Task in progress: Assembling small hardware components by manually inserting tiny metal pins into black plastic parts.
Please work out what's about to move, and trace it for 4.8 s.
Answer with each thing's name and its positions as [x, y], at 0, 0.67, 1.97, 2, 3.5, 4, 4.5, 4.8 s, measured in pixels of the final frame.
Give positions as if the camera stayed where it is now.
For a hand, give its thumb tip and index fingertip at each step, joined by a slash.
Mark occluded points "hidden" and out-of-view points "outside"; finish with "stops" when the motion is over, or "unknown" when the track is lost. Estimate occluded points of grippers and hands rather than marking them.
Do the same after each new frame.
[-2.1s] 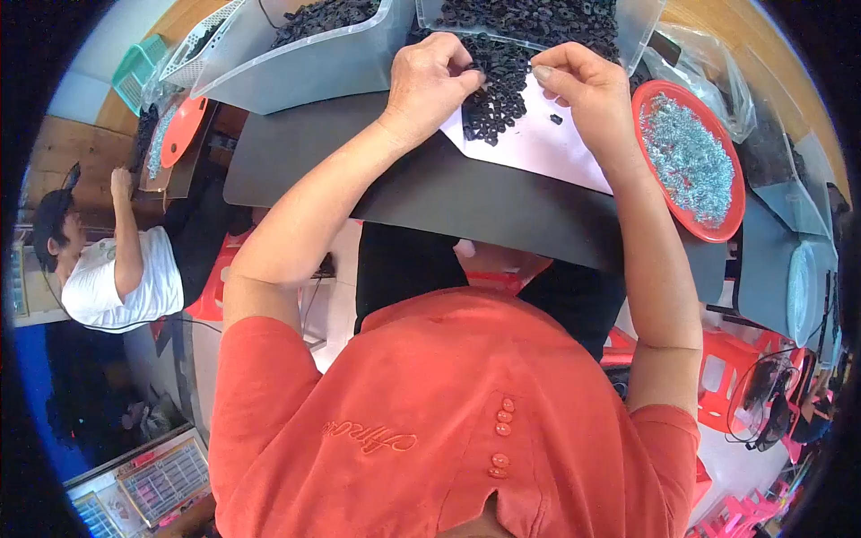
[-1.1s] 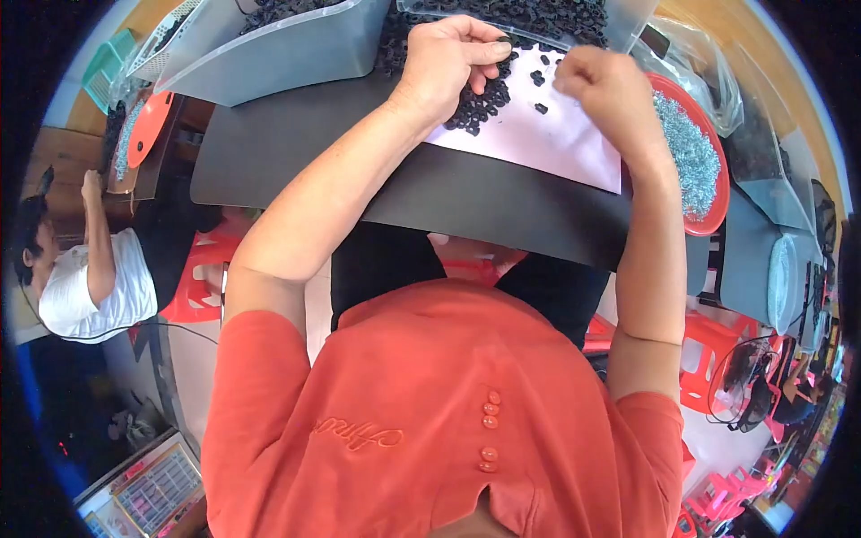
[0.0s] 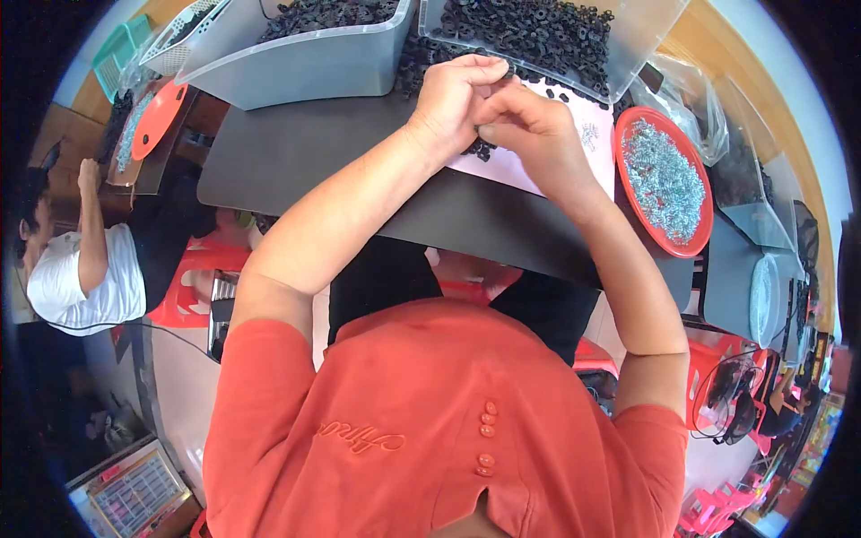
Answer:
black plastic part: [510, 69] [509, 65] [529, 88] [529, 90] [528, 97] [533, 100] hidden hidden
left hand: [503, 64]/[508, 66] [497, 58]/[502, 61] [525, 97]/[525, 96] [525, 97]/[525, 96] [525, 105]/[523, 104] [528, 100]/[527, 107] outside outside
right hand: [491, 130]/[489, 122] [483, 122]/[482, 119] [539, 90]/[532, 94] [540, 90]/[533, 94] [532, 108]/[537, 101] [517, 110]/[538, 108] [585, 106]/[584, 100] [580, 108]/[575, 102]

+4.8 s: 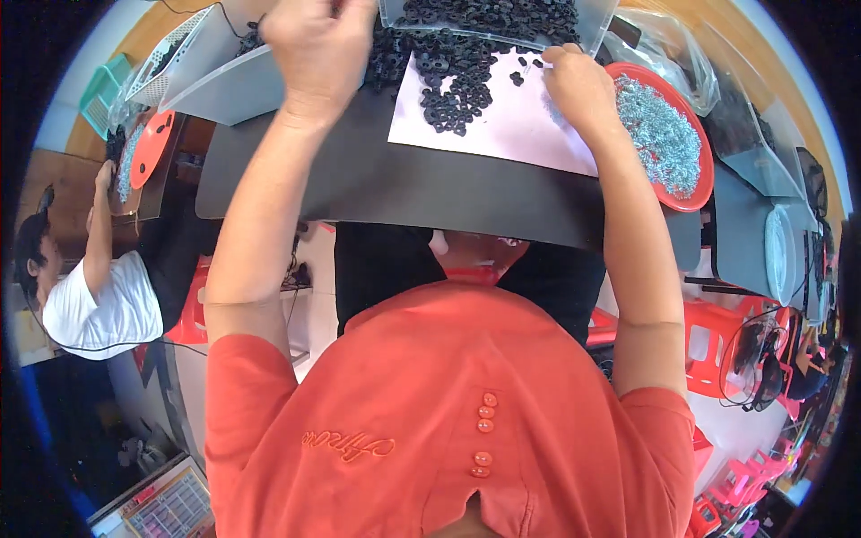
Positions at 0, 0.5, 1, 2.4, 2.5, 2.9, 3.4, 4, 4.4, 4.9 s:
black plastic part: hidden hidden hidden hidden hidden [476, 73] [502, 71] [490, 64] [485, 68] [494, 83]
left hand: outside [462, 99]/[453, 84] [431, 71]/[426, 66] [451, 74]/[452, 60] [455, 79]/[460, 63] [468, 78]/[469, 64] [490, 67]/[499, 66] [477, 61]/[489, 56] [480, 65]/[485, 58] [498, 90]/[497, 55]
right hand: [554, 72]/[549, 67] [538, 73]/[527, 67] [540, 74]/[536, 66] [526, 61]/[529, 61] [523, 64]/[525, 63] [513, 67]/[508, 62] [526, 55]/[519, 45] [512, 60]/[508, 48] [499, 71]/[497, 60] [513, 61]/[512, 46]

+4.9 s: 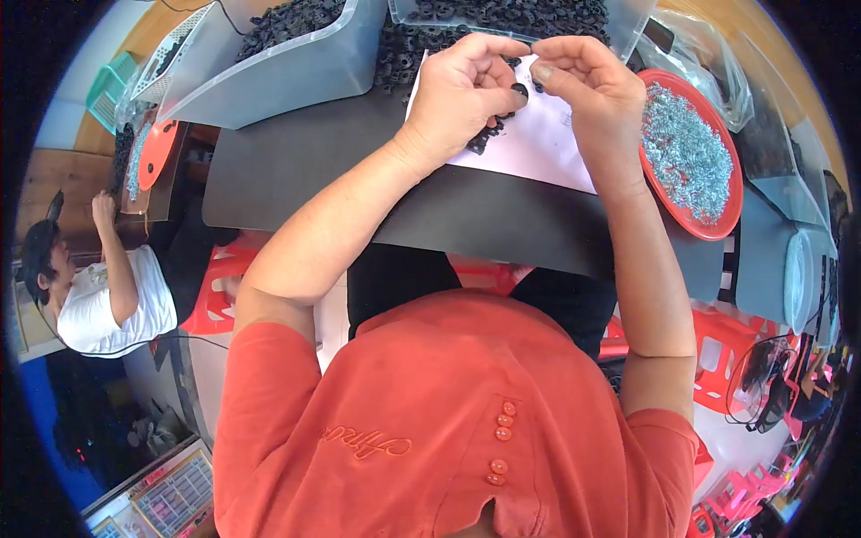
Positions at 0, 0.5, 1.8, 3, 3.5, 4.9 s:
black plastic part: [519, 91] [517, 93] [508, 58] [517, 65] [518, 68] [508, 78]
left hand: [524, 99]/[524, 60] [520, 102]/[521, 46] [508, 66]/[508, 56] [522, 74]/[520, 68] [512, 75]/[510, 73] [508, 85]/[505, 80]
right hand: [542, 68]/[541, 52] [527, 85]/[521, 67] [414, 422]/[409, 409] [570, 88]/[573, 80] [531, 63]/[524, 58] [526, 78]/[519, 80]

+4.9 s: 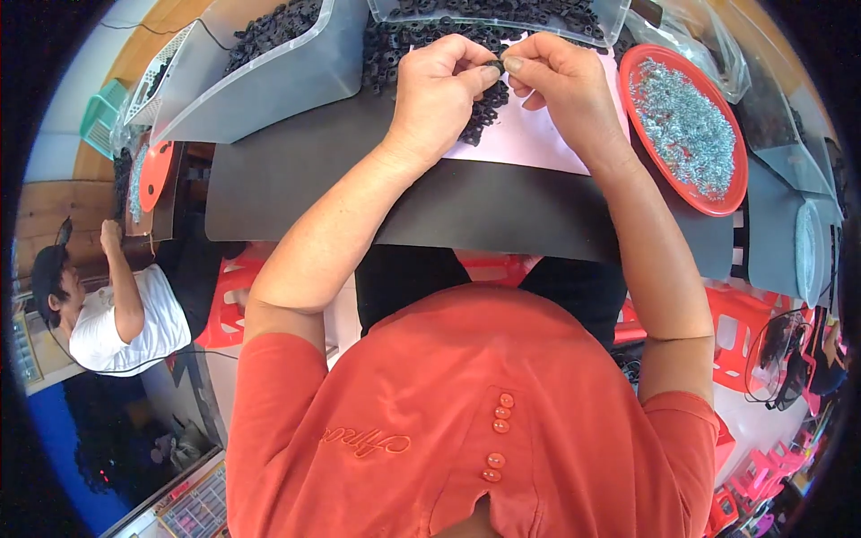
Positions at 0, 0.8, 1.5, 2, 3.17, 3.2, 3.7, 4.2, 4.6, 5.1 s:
left hand: [496, 73]/[492, 69] [496, 78]/[493, 74] [501, 79]/[498, 79] [500, 66]/[497, 63] [493, 58]/[496, 62] [494, 58]/[497, 62] [504, 61]/[506, 72] outside [546, 96]/[548, 82] [557, 90]/[562, 83]
right hand: [513, 65]/[507, 67] [515, 70]/[514, 67] [516, 79]/[512, 71] [515, 67]/[508, 62] [500, 78]/[506, 49] [497, 79]/[506, 49] [494, 83]/[511, 59] [642, 11]/[640, 2] [635, 11]/[635, 6] [618, 16]/[620, 15]

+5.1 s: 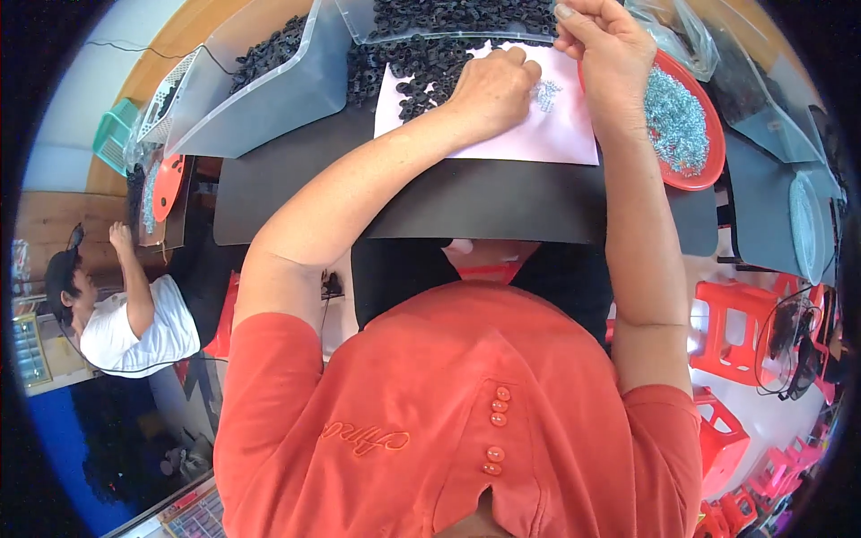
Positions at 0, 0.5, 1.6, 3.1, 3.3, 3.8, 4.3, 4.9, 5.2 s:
tiny metal pin: hidden hidden [501, 40] [493, 52] [489, 53] [489, 54] [489, 53] [482, 48] hidden
left hand: [524, 89]/[529, 82] [503, 65]/[501, 62] [422, 92]/[417, 81] [431, 93]/[425, 84] [434, 94]/[425, 87] [429, 84]/[429, 80] [420, 84]/[423, 81] [459, 52]/[471, 43] [470, 62]/[477, 51]
right hand: [562, 9]/[564, 7] [545, 69]/[541, 68] [517, 35]/[511, 30] [501, 50]/[497, 47] [496, 53]/[494, 50] [495, 56]/[494, 54] [496, 56]/[494, 52] [495, 46]/[488, 45] [493, 51]/[486, 52]

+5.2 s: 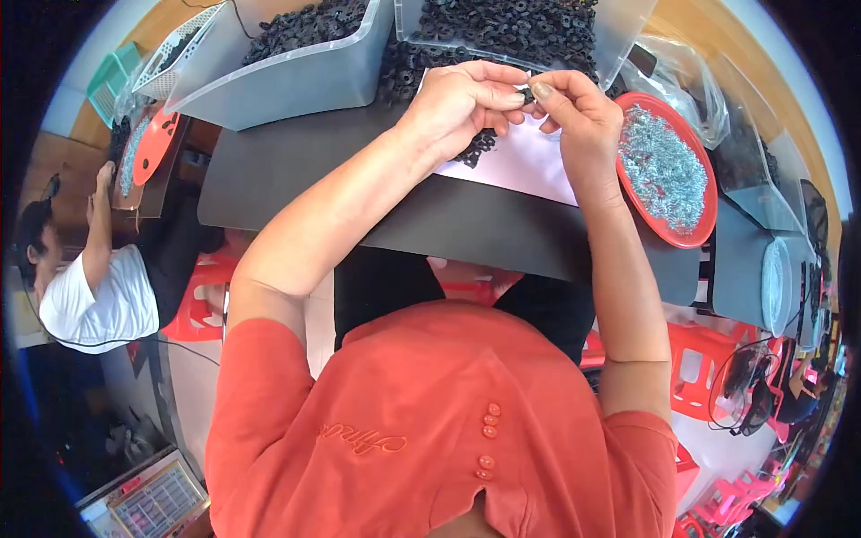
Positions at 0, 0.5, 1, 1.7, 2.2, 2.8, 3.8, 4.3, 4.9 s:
black plastic part: [526, 95] [523, 91] [494, 61] [502, 68] [488, 57] [493, 60] [511, 83] [506, 87] [512, 92]
left hand: [517, 92]/[522, 81] [507, 81]/[516, 75] [492, 59]/[494, 65] [496, 66]/[497, 71] [479, 52]/[486, 55] [480, 56]/[488, 58] [508, 84]/[507, 86] [507, 90]/[505, 92] [512, 99]/[511, 96]
right hand: [543, 88]/[534, 86] [520, 101]/[522, 81] [571, 84]/[569, 74] [532, 106]/[539, 100] [501, 107]/[504, 98] [466, 112]/[469, 105] [525, 77]/[517, 78] [519, 78]/[514, 81] [527, 90]/[519, 89]

